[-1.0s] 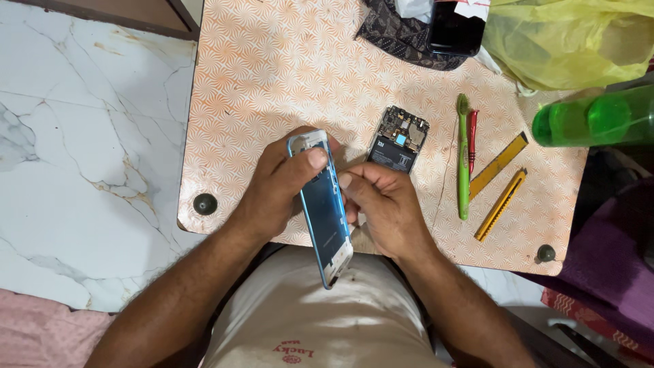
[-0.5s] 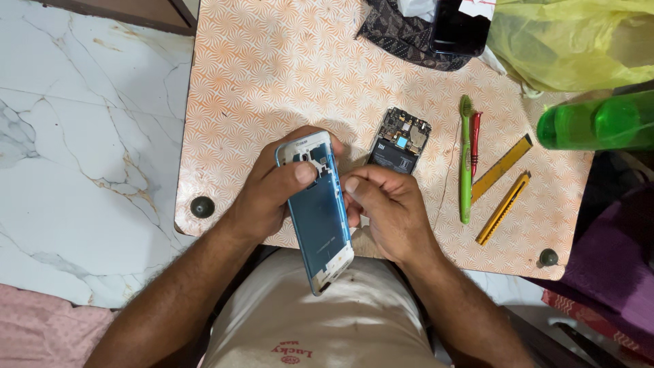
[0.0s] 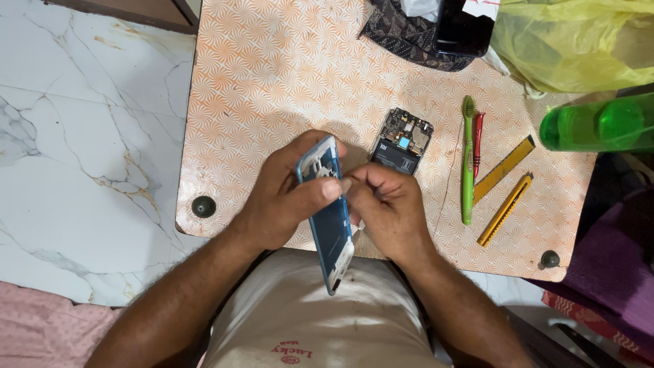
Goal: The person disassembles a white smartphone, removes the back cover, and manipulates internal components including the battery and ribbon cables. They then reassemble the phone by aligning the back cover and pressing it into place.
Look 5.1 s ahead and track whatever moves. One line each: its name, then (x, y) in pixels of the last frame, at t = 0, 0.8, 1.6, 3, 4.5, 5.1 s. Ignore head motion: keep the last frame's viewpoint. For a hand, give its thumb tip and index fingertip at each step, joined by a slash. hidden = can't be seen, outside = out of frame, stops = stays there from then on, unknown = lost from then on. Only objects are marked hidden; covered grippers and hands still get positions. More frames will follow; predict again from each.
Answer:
blue phone back cover: (327, 215) (325, 215) (320, 219) (320, 225) stops
left hand: (333, 188)/(341, 157) (327, 175)/(340, 164) (324, 174)/(340, 166) (326, 180)/(341, 161) stops
right hand: (348, 183)/(342, 195) (361, 177)/(351, 181) (347, 188)/(340, 188) (337, 192)/(331, 191) stops

